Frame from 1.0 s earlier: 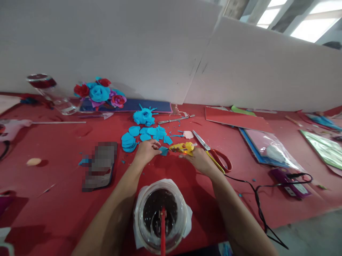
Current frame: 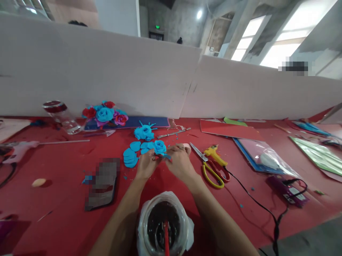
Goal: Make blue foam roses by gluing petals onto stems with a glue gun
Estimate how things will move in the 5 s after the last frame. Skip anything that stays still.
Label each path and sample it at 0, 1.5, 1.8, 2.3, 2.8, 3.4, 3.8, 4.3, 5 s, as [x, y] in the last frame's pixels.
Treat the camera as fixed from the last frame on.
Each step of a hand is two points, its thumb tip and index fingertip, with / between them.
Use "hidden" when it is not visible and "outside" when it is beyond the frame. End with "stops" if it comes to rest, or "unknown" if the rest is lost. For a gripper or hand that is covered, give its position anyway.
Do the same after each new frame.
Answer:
blue foam rose on a stem: [160, 148] [156, 142] [153, 140] [152, 141] [157, 145] [158, 146] [157, 148] [161, 149] [164, 149]
blue foam petal: [166, 156] [210, 136] [188, 140] [179, 144] [174, 145] [174, 144] [170, 147] stops
left hand: [163, 157]/[161, 155] [155, 148]/[153, 151] [156, 147]/[153, 150] [157, 149]/[155, 153] [159, 151]/[159, 151] [163, 153]/[163, 151] [166, 153]/[165, 151] [167, 154]/[166, 152] [170, 156]/[168, 152]
right hand: [166, 157]/[163, 155] [219, 139]/[220, 138] [198, 140]/[198, 140] [184, 144]/[185, 144] [180, 145]/[180, 145] [181, 145]/[180, 146] [177, 147]/[174, 146] [176, 148]/[173, 147] [175, 147]/[171, 149]

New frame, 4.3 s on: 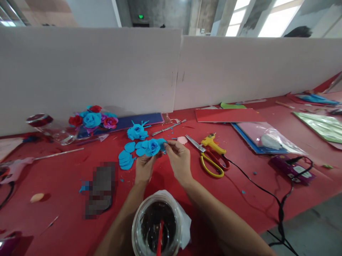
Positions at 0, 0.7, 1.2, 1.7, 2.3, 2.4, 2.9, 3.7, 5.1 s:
left hand: [159, 152]/[159, 149] [162, 153]/[161, 150] [161, 153]/[161, 148] [157, 152]/[159, 149] [157, 155]/[160, 153] [158, 155]/[160, 154] [159, 157]/[162, 155] [159, 153]/[160, 156] [153, 152]/[154, 154]
right hand: [166, 145]/[163, 144] [164, 144]/[160, 146] [165, 144]/[160, 146] [164, 146]/[161, 142] [158, 152]/[155, 150] [158, 152]/[155, 152] [156, 154]/[154, 155] [157, 150]/[155, 152] [166, 144]/[165, 142]

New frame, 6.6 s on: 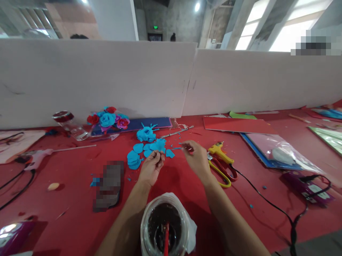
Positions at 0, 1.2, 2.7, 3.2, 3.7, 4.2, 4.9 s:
yellow glue gun: [219, 151] [197, 138] [172, 150] [172, 151] [186, 144] [212, 146] [210, 150]
blue foam rose on a stem: [159, 146] [153, 141] [156, 141] [156, 140] [151, 141] [159, 142] [166, 145]
left hand: [162, 153]/[160, 154] [153, 150]/[152, 147] [157, 151]/[155, 148] [157, 150]/[155, 148] [153, 149]/[151, 147] [160, 151]/[157, 148] [165, 155]/[163, 154]
right hand: [182, 148]/[179, 147] [193, 144]/[193, 145] [171, 156]/[174, 160] [171, 156]/[175, 159] [184, 150]/[186, 153] [201, 148]/[200, 145] [167, 153]/[166, 156]

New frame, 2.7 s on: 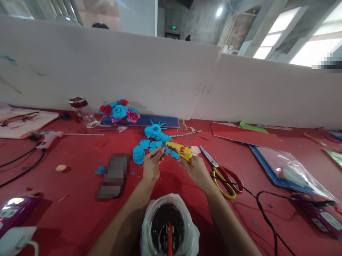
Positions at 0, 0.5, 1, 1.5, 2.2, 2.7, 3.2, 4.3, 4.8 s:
yellow glue gun: [182, 151] [182, 152] [197, 147] [222, 153] [220, 157] stops
blue foam rose on a stem: [165, 139] [166, 139] [160, 138] [168, 141] [175, 145] [172, 148] [172, 148] [173, 147] [168, 148]
left hand: [166, 149]/[163, 146] [165, 149]/[163, 146] [161, 147]/[158, 145] [168, 150]/[165, 147] [173, 154]/[171, 153] [169, 153]/[166, 154] [170, 153]/[167, 154] [174, 157]/[171, 153] [173, 157]/[171, 155]
right hand: [179, 156]/[181, 161] [179, 157]/[181, 161] [192, 153]/[193, 156] [209, 153]/[207, 150] [176, 153]/[174, 156] [173, 155]/[173, 159] [173, 156]/[173, 161] [174, 156]/[172, 159] [174, 158]/[169, 156]

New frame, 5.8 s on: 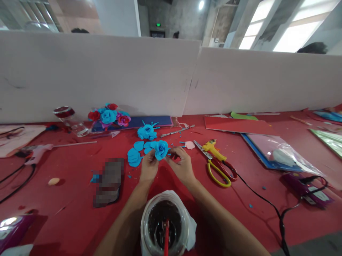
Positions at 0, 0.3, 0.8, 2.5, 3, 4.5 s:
blue foam rose on a stem: [161, 150] [158, 148] [155, 143] [163, 149] stops
left hand: [164, 154]/[165, 151] [163, 153]/[162, 151] [160, 150]/[156, 153] unknown
right hand: [166, 157]/[167, 154] [168, 154]/[167, 155] [166, 159]/[165, 157] [169, 154]/[168, 156] [167, 155]/[167, 158] [168, 154]/[170, 161]

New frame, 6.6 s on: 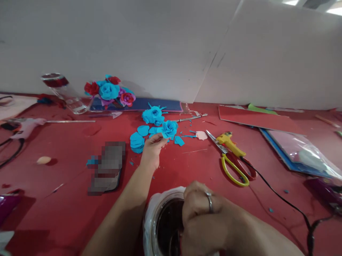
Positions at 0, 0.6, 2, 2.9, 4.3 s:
blue foam rose on a stem: [169, 129] [168, 132] [181, 137] [176, 138] [175, 138]
left hand: [169, 137]/[167, 136] [170, 139]/[167, 137] [178, 142]/[177, 140] [177, 142]/[176, 141] [175, 143]/[172, 144]
right hand: outside [209, 176]/[204, 183] [183, 146]/[178, 143] [200, 136]/[194, 137] [177, 148]/[176, 160]

